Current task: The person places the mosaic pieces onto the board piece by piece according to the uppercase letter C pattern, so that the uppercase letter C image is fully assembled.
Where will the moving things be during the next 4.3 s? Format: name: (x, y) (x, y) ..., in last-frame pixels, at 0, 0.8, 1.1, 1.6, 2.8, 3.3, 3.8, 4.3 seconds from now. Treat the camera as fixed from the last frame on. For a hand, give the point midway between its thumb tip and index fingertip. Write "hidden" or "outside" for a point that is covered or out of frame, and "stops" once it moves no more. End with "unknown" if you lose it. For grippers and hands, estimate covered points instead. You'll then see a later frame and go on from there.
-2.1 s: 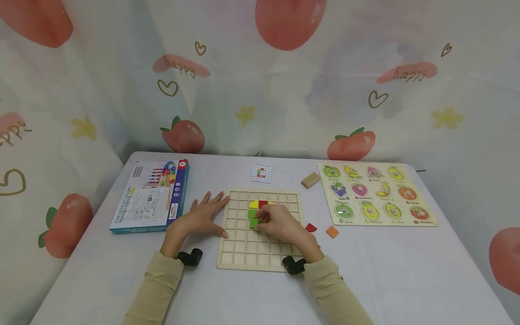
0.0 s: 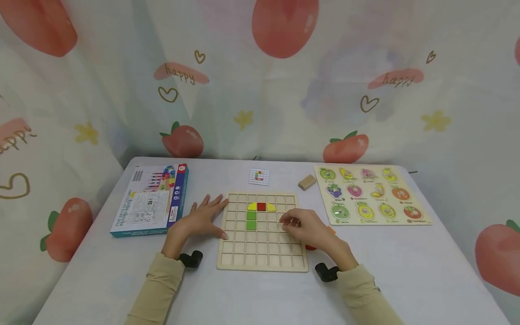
red quarter-circle tile: (308, 228) (308, 228) (308, 228) (308, 228) (299, 226) (284, 227) (269, 228) (256, 231)
right hand: (291, 224) (324, 229) (326, 228) (316, 229) (307, 228) (293, 229) (277, 229) (265, 231)

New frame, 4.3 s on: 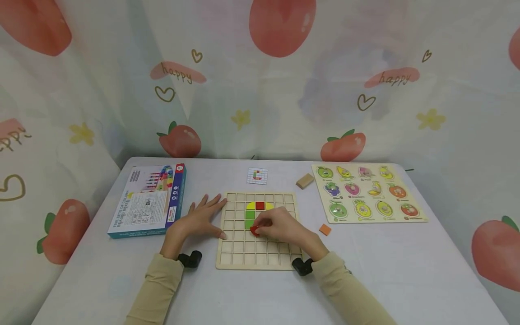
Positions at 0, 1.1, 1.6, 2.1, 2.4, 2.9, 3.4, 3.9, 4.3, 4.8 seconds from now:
right hand: (264, 230) (258, 235) (258, 234) (262, 234) (270, 234) (295, 232) (320, 227) (331, 226) (331, 229) (327, 225)

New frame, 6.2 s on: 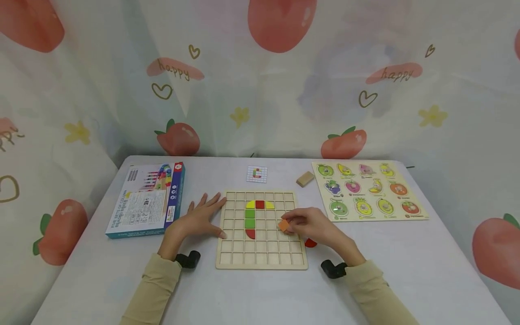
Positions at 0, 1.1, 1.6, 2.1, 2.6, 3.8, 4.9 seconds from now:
orange square tile: (284, 226) (261, 233) stops
red quarter-circle tile: (310, 244) hidden hidden hidden hidden (310, 241) (297, 235)
right hand: (293, 224) (270, 232) (271, 235) (276, 233) (295, 233) (317, 241) (302, 235)

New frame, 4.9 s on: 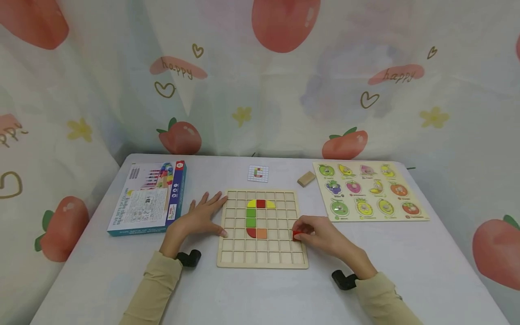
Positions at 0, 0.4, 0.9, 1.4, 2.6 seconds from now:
red quarter-circle tile: (297, 235) (285, 232) (275, 232) stops
right hand: (303, 235) (290, 233) (281, 233) stops

